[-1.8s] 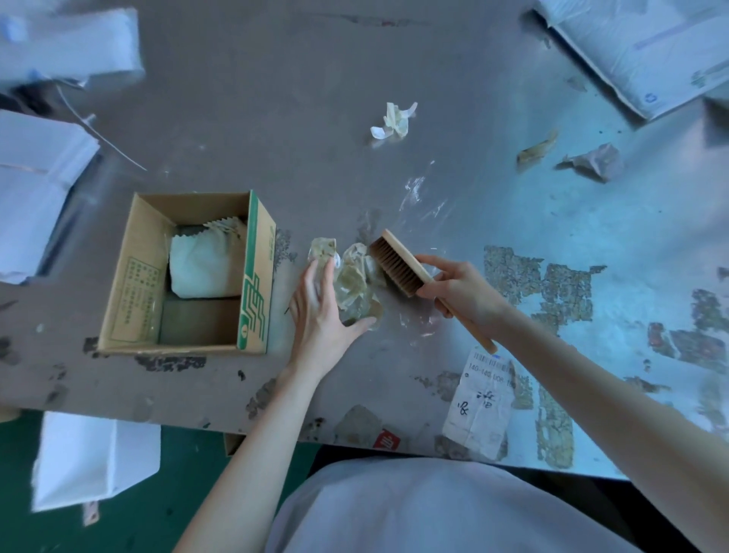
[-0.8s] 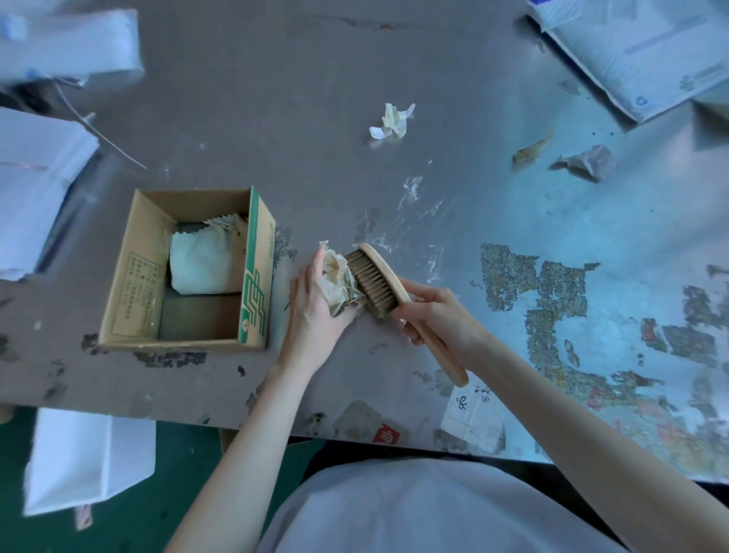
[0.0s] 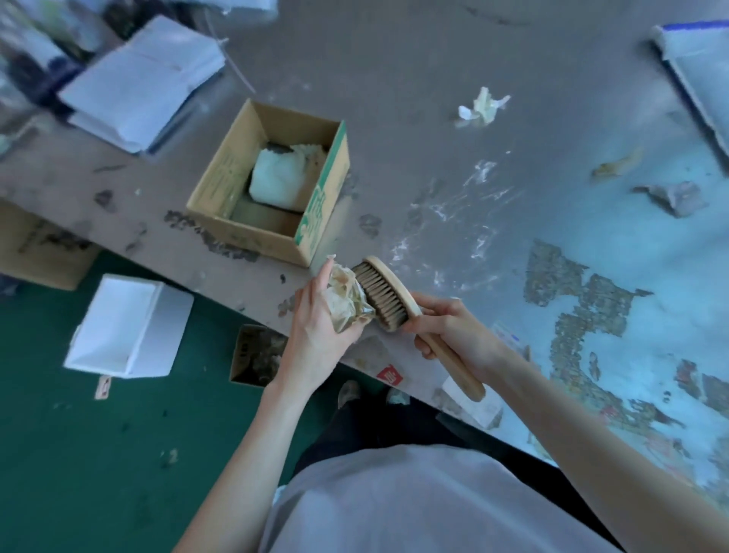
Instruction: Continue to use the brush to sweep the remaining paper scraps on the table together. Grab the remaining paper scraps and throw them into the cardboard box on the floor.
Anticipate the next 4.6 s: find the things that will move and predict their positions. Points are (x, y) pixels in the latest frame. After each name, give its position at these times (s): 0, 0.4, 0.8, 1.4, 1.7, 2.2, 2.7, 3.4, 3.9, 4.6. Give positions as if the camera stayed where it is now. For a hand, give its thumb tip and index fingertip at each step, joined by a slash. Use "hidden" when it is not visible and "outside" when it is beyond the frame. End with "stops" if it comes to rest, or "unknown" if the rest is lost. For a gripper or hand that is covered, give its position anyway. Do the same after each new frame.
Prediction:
wooden brush: (407, 312) (294, 362) (218, 382) (265, 356) (290, 357) (277, 354) (217, 375) (337, 330) (519, 311) (655, 236)
large wad of yellowish paper scraps: (346, 296) (259, 350) (211, 380) (258, 358) (271, 354) (263, 355) (263, 355) (263, 355) (263, 355) hidden
left hand: (364, 323)/(331, 259) (257, 385)/(202, 328) (191, 406)/(135, 367) (248, 366)/(231, 354) (252, 362)/(250, 361) (225, 372)/(232, 367) (150, 382)/(161, 372) (232, 314)/(242, 302) (411, 274)/(413, 264) (453, 247)/(453, 237)
right hand: (405, 332)/(385, 297) (294, 382)/(272, 354) (220, 402)/(200, 379) (264, 363)/(256, 360) (286, 361)/(284, 354) (274, 359)/(270, 349) (219, 387)/(209, 364) (329, 346)/(323, 321) (509, 323)/(509, 292) (641, 241)/(672, 225)

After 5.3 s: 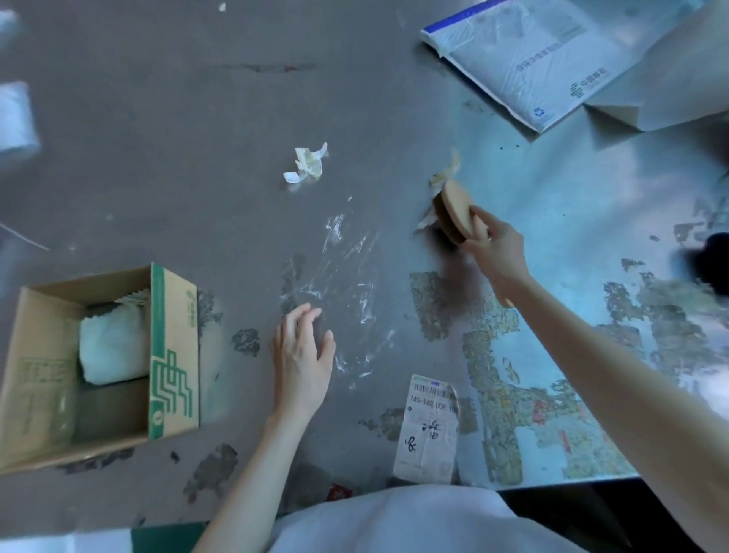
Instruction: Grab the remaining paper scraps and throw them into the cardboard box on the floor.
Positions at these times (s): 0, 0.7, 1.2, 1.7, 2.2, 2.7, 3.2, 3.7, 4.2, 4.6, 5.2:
wooden brush: (465, 228) (397, 310) (481, 160) (415, 210) (355, 284) (350, 175) (314, 168) (326, 245) (344, 317) (356, 324) (331, 367)
translucent white paper scrap: (431, 218) (346, 318) (347, 321) (316, 310) (307, 309) (309, 307) (323, 303) (329, 302) (315, 351) (305, 357) (296, 363)
brown tape scrap: (445, 173) (445, 173) (445, 173) (381, 214) (329, 312) (327, 302) (334, 293) (338, 311) hidden hidden hidden
crumpled white and yellow paper scrap: (308, 163) (308, 163) (308, 163) (308, 163) (308, 163) (308, 163) (295, 186) (312, 272) (321, 340) (316, 342) (297, 371)
left hand: (327, 333)/(318, 316) (331, 343)/(327, 317) (325, 342)/(328, 330) (307, 332)/(305, 332) (295, 334)/(296, 319) (310, 324)/(300, 298) (335, 310)/(325, 283) (339, 324)/(338, 302) (321, 365)/(295, 331) (323, 374)/(284, 340) (300, 381)/(275, 336)
right hand: (470, 247)/(472, 204) (402, 335)/(390, 290) (473, 178)/(491, 138) (415, 228)/(413, 190) (367, 304)/(345, 267) (357, 199)/(349, 155) (328, 184)/(309, 152) (348, 258)/(319, 235) (366, 341)/(337, 303) (365, 350)/(355, 302) (336, 391)/(322, 344)

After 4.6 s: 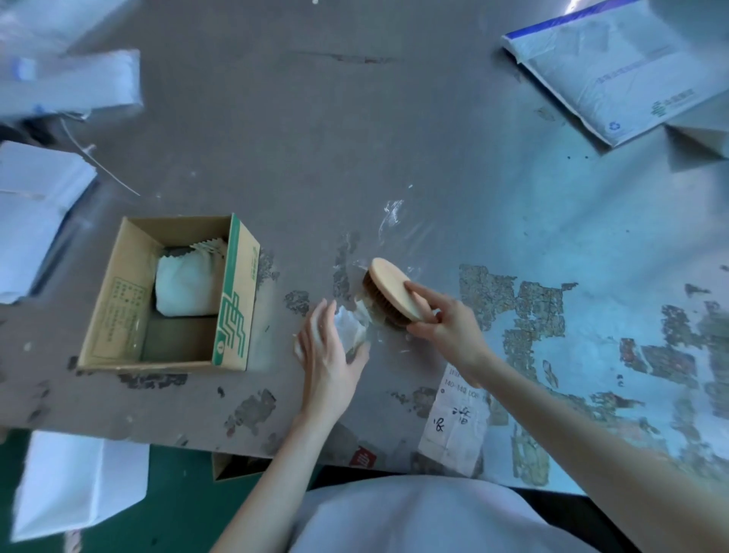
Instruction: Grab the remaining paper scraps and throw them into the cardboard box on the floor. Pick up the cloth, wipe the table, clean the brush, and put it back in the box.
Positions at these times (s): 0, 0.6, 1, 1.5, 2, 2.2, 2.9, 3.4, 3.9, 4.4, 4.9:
wooden brush: (404, 301) (376, 336) (356, 363) (278, 467) (173, 544) (169, 530) (244, 446) (257, 439) (220, 493) (197, 513) (286, 402)
translucent white paper scrap: (346, 328) (338, 332) (310, 355) (239, 464) (165, 525) (166, 516) (234, 450) (247, 444) (247, 444) (247, 444) hidden
crumpled white and yellow paper scrap: (361, 314) (341, 337) (312, 356) (229, 477) (135, 552) (135, 538) hidden hidden hidden hidden hidden
left hand: (364, 344)/(334, 305) (342, 346)/(328, 298) (330, 369)/(297, 328) (256, 486)/(204, 461) outside/(102, 540) (153, 547)/(106, 530) (232, 457)/(212, 461) (217, 472)/(219, 466) (154, 541)/(159, 528) (126, 549)/(131, 531) (155, 425)/(155, 402)
right hand: (409, 327)/(406, 280) (378, 359)/(370, 313) (363, 387)/(340, 341) (287, 491)/(249, 453) outside/(145, 532) outside/(147, 522) (244, 455)/(231, 448) (255, 447)/(246, 440) (219, 503)/(206, 493) (203, 534)/(170, 508) (285, 428)/(261, 392)

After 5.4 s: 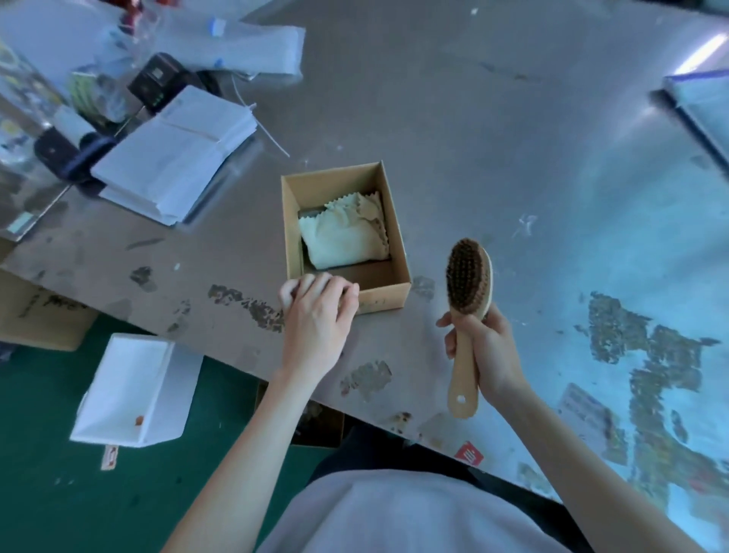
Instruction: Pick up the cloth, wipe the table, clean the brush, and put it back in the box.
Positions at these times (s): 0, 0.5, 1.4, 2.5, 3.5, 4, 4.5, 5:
wooden brush: (467, 310) (383, 277) stops
cream cloth with zigzag edges: (344, 233) (344, 233) (334, 230) (602, 221) (495, 287) (634, 252) (508, 333) (568, 343)
open cardboard box with green print: (345, 237) (313, 246) stops
left hand: (346, 282)/(345, 296) (277, 274)/(273, 292) (326, 240)/(338, 227) (429, 303)/(431, 289) (408, 310)/(410, 306) (392, 327)/(395, 315) stops
right hand: (453, 322)/(453, 313) (373, 284)/(383, 280) (420, 288)/(418, 268) (610, 218)/(605, 212) (502, 303)/(490, 288) (636, 257)/(641, 271) (499, 357)/(491, 323) (563, 361)/(560, 340)

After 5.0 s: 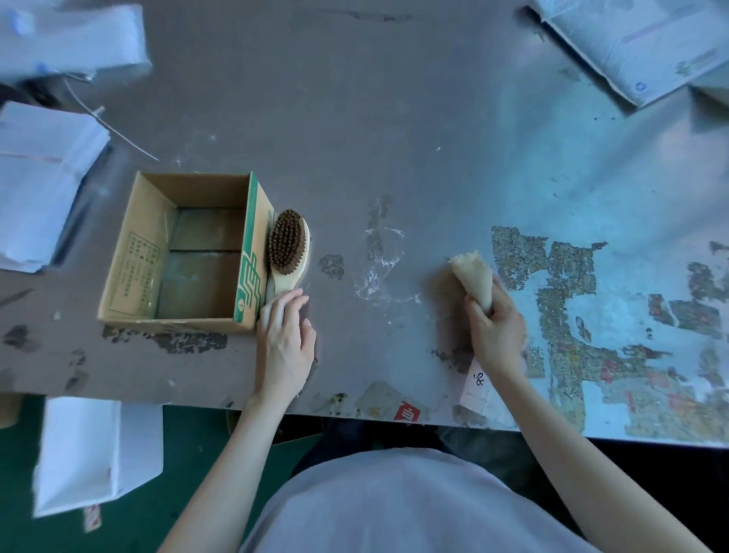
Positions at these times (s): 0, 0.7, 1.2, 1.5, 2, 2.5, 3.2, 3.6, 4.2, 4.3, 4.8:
wooden brush: (286, 260) (286, 260) (286, 260) (286, 260) (295, 265) (255, 225) (194, 242) (209, 254) (194, 279) (188, 278) (173, 287)
cream cloth with zigzag edges: (475, 282) (437, 262) (365, 263) (370, 285) (353, 211) (345, 286) (321, 304) (364, 274) (350, 323) (324, 349) (387, 311)
left hand: (302, 319)/(304, 300) (299, 321)/(302, 300) (295, 328)/(302, 305) (292, 336)/(291, 311) (302, 323)/(276, 289) (258, 300)/(234, 253) (205, 307)/(172, 265) (220, 327)/(187, 283) (213, 358)/(175, 315) (205, 358)/(167, 316) (177, 365)/(144, 323)
right hand: (471, 301)/(467, 282) (436, 286)/(434, 295) (373, 286)/(360, 266) (378, 304)/(364, 285) (363, 228)/(358, 211) (361, 306)/(365, 311) (334, 312)/(315, 302) (383, 284)/(371, 289) (348, 345)/(343, 305) (322, 376)/(312, 334) (387, 338)/(385, 308)

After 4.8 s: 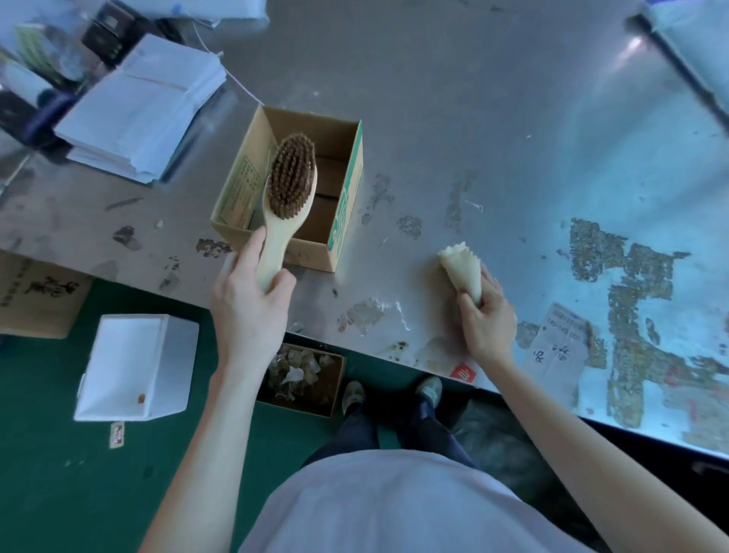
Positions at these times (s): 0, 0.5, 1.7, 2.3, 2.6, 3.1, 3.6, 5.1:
wooden brush: (285, 205) (249, 201) (167, 203) (230, 184) (274, 177) (302, 162) (299, 167) (277, 182)
cream cloth with zigzag edges: (462, 273) (326, 314) (250, 311) (393, 289) (489, 261) (388, 300) (448, 226) (434, 217)
left hand: (282, 271)/(261, 227) (242, 270)/(225, 224) (165, 276)/(145, 230) (224, 251)/(206, 205) (263, 239)/(245, 193) (299, 220)/(281, 178) (298, 225)/(280, 183) (265, 215)/(248, 199)
right hand: (461, 296)/(458, 271) (314, 336)/(314, 297) (239, 338)/(223, 303) (391, 308)/(391, 274) (487, 286)/(495, 256) (393, 323)/(373, 292) (442, 247)/(442, 215) (433, 215)/(430, 203)

